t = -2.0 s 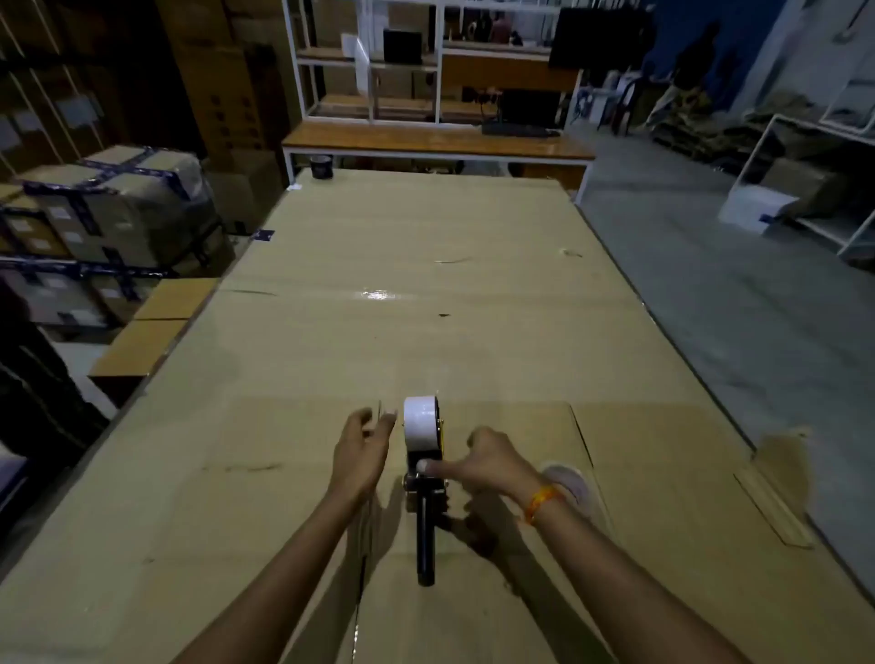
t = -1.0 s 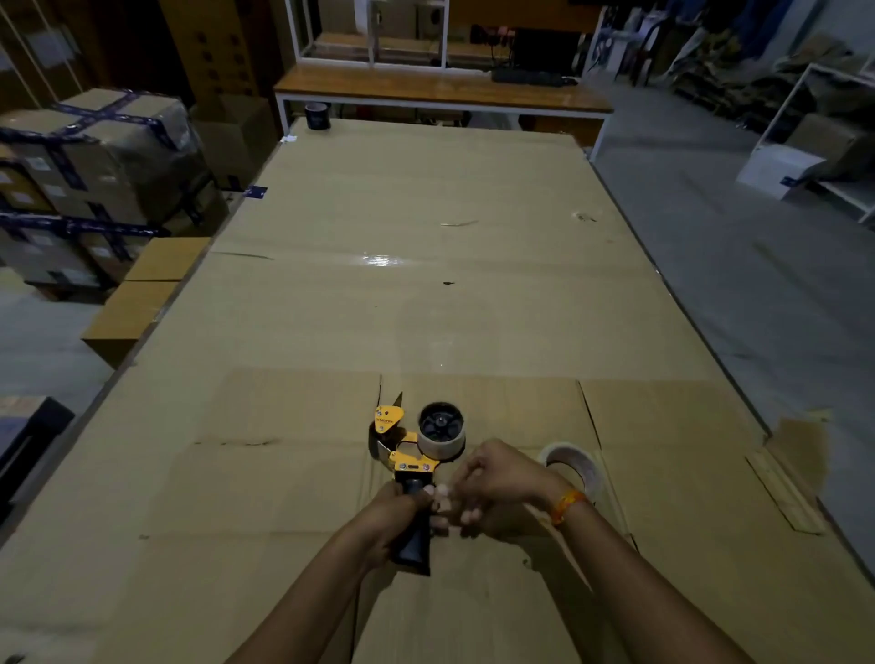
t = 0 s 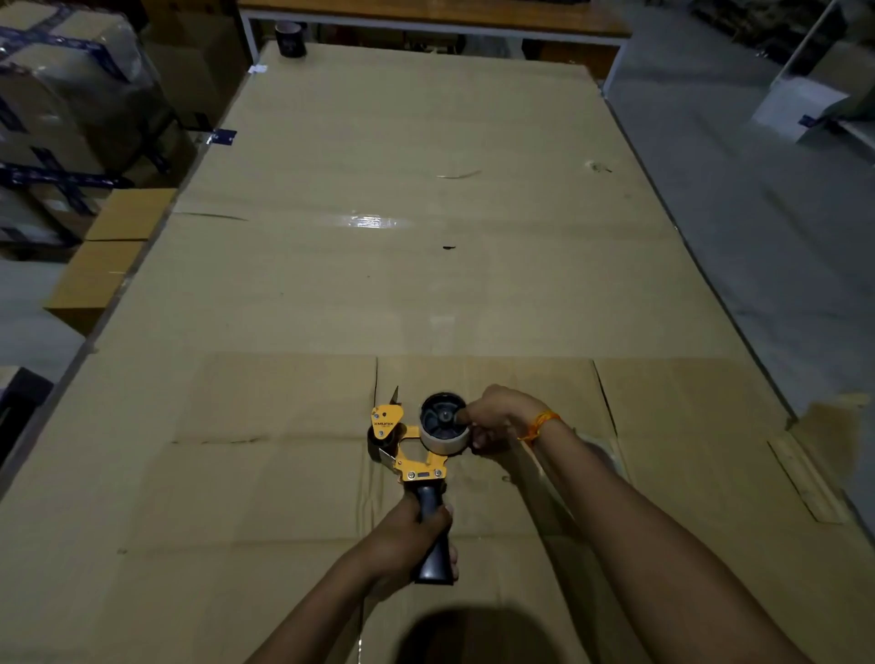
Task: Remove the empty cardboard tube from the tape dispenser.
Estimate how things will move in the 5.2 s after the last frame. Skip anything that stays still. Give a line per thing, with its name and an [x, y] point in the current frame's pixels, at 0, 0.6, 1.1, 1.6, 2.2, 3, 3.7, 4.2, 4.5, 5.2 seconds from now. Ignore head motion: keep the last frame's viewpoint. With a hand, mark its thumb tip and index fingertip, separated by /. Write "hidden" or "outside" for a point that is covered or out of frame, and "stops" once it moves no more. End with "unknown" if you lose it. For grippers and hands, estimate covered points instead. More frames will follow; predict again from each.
yellow and black tape dispenser: [422, 468] [427, 468] [431, 457] [428, 461] [406, 471] [386, 478] [381, 481] [383, 486] [388, 492] [389, 508]
empty white cardboard tube: [444, 423] [447, 413] [455, 394] [438, 389] [420, 401] [397, 406] [382, 411] [379, 416] [380, 419] [367, 429]
left hand: [449, 511]/[443, 505] [453, 433]/[440, 377] [457, 429]/[454, 373] [457, 416]/[439, 365] [439, 426]/[419, 376] [420, 430]/[409, 384] [405, 433]/[394, 386] [403, 439]/[391, 392] [404, 437]/[391, 390] [396, 428]/[373, 402]
right hand: [462, 420]/[473, 429] [450, 417]/[470, 434] [462, 428]/[470, 387] [459, 365]/[430, 379] [440, 383]/[418, 388] [409, 387]/[404, 393] [398, 394]/[392, 396] [407, 395]/[397, 396] [405, 390]/[400, 400] [401, 399]/[399, 416]

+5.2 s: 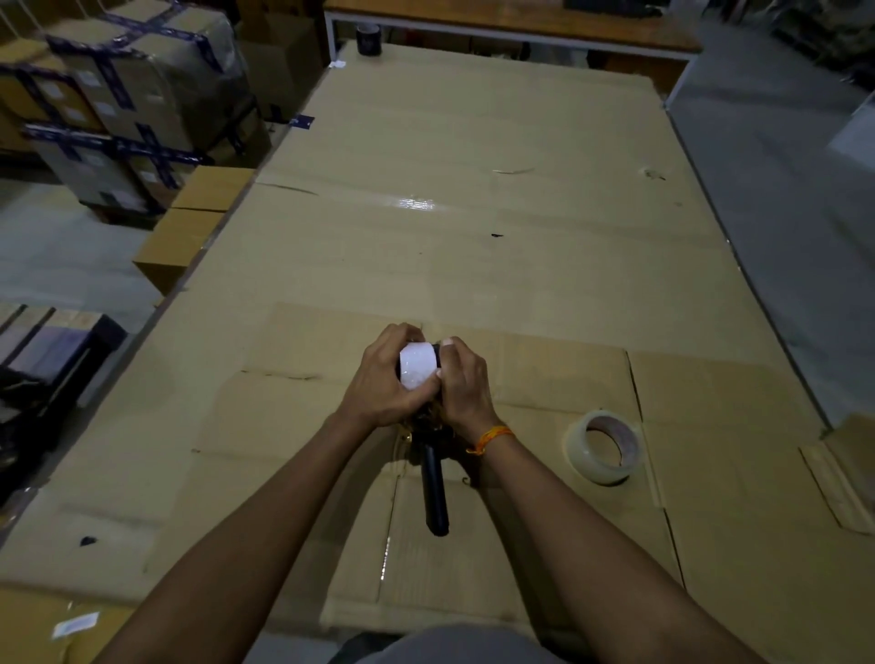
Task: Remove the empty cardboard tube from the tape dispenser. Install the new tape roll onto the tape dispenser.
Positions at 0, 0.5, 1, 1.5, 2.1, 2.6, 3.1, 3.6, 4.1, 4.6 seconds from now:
yellow and black tape dispenser: [428, 438] [447, 434] [484, 400] [439, 437] [455, 428] [455, 428] [455, 428] [459, 429] [449, 425] [445, 426]
empty white cardboard tube: [417, 366] [437, 362] [402, 359] [451, 345] [504, 359] [564, 367] stops
clear tape roll: [602, 446] [602, 446] [602, 446] [602, 446] [602, 446] [602, 446] [596, 441] [589, 423] [472, 375] [461, 389]
left hand: [441, 371]/[422, 349] [463, 371]/[432, 352] [433, 373]/[398, 347] [485, 362]/[435, 327] [513, 399]/[490, 321] [523, 394]/[521, 351] [499, 418]/[497, 390] [457, 484]/[437, 484] [463, 487]/[441, 502] [462, 487]/[443, 504]
right hand: [444, 355]/[442, 369] [458, 350]/[450, 368] [523, 340]/[508, 357] [473, 365]/[455, 383] [500, 371]/[515, 339] [552, 382]/[580, 346] [568, 455]/[611, 403] [569, 452]/[620, 392] [453, 396]/[491, 342] [439, 401]/[478, 368]

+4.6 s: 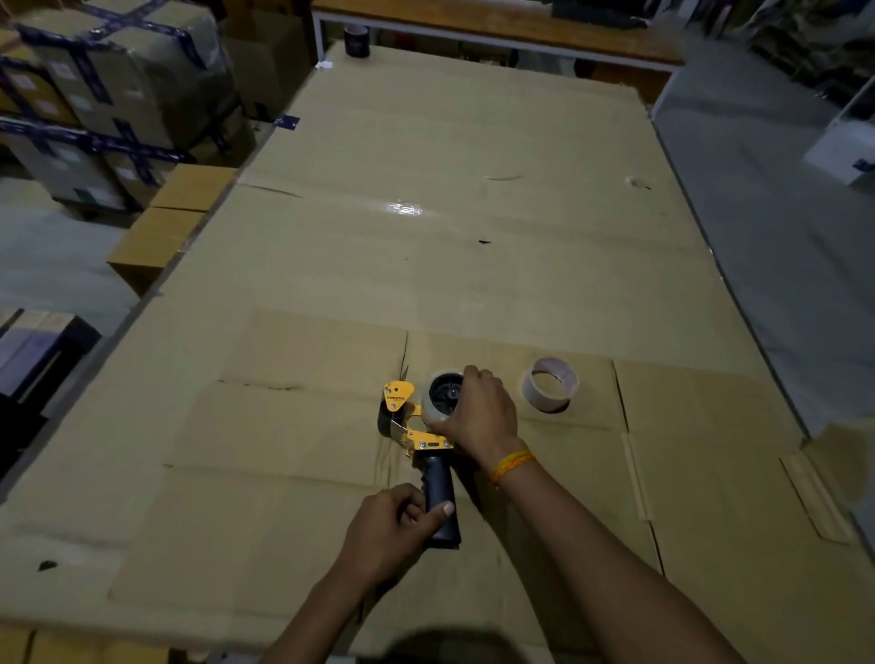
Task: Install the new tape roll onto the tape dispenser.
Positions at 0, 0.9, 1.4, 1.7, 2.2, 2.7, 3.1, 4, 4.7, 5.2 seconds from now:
yellow and black tape dispenser: [429, 441] [426, 443] [424, 443] [414, 442] [403, 449] [427, 448] [433, 448] [440, 442] [447, 437] [459, 432]
left hand: [447, 504]/[427, 520] [441, 503]/[420, 519] [443, 507]/[415, 520] [443, 508]/[419, 523] [437, 508]/[418, 523] [391, 477]/[394, 484] [424, 421]/[420, 401] [412, 434]/[406, 433] [410, 443]/[398, 442] [383, 450]/[374, 449]
right hand: [423, 413]/[464, 378] [457, 437]/[444, 361] [461, 433]/[451, 356] [419, 462]/[414, 428] [435, 467]/[398, 436] [434, 465]/[455, 430] [419, 488]/[449, 504] [432, 469]/[448, 483] [447, 466]/[468, 468] [468, 460]/[487, 461]

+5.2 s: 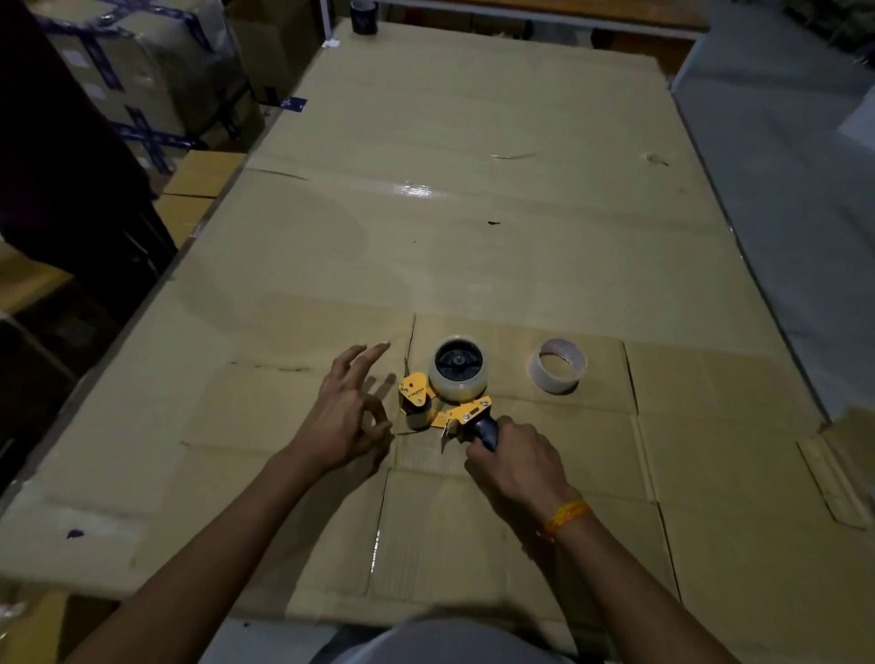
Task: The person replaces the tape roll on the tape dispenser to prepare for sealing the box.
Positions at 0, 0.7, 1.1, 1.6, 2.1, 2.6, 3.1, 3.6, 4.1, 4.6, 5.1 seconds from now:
yellow and black tape dispenser: [465, 412] [479, 413] [482, 410] [481, 411] [477, 412] [473, 388] [482, 399] [486, 409] [486, 420] [477, 416] [478, 430]
clear tape roll: [458, 368] [462, 367] [462, 365] [462, 365] [462, 368] [477, 355] hidden hidden hidden hidden hidden
left hand: [391, 429]/[382, 428] [401, 379]/[401, 372] [406, 358]/[398, 359] [414, 356]/[420, 357] [384, 361]/[384, 348] [351, 371]/[358, 382] [401, 326]/[417, 333] [450, 293]/[455, 327] [466, 309]/[467, 310] [449, 303]/[448, 307] [452, 317]/[449, 322]
right hand: [474, 439]/[493, 442] [491, 437]/[503, 427] [493, 436]/[501, 426] [492, 436]/[501, 424] [477, 443]/[487, 439] [464, 417]/[466, 429] [471, 430]/[482, 452] [473, 442]/[488, 470] [470, 448]/[487, 477] [459, 445]/[477, 476] [457, 460]/[477, 493]

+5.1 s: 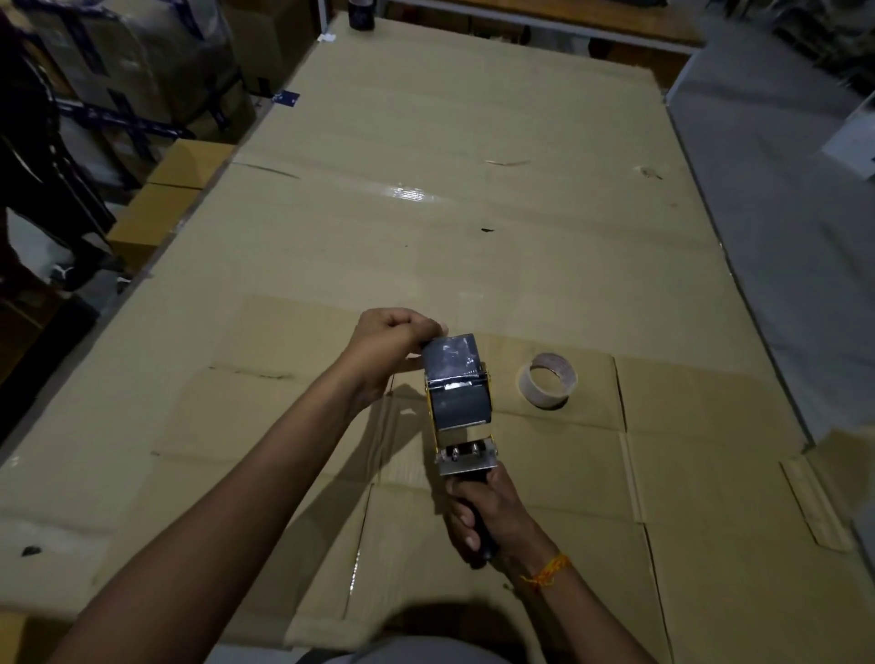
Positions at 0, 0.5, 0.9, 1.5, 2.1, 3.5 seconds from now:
yellow and black tape dispenser: [465, 449] [459, 454] [454, 456] [477, 393] [460, 419] [446, 427]
clear tape roll: hidden hidden hidden [495, 361] [481, 377] [479, 378]
left hand: [442, 331]/[439, 336] [434, 352]/[449, 340] [427, 346]/[441, 341] [396, 375]/[408, 375] [400, 429]/[410, 431] [476, 496]/[460, 529]
right hand: [443, 480]/[462, 516] [436, 492]/[456, 522] [435, 495]/[454, 523] [460, 423]/[463, 448] [448, 444]/[461, 458] [431, 447]/[459, 422]

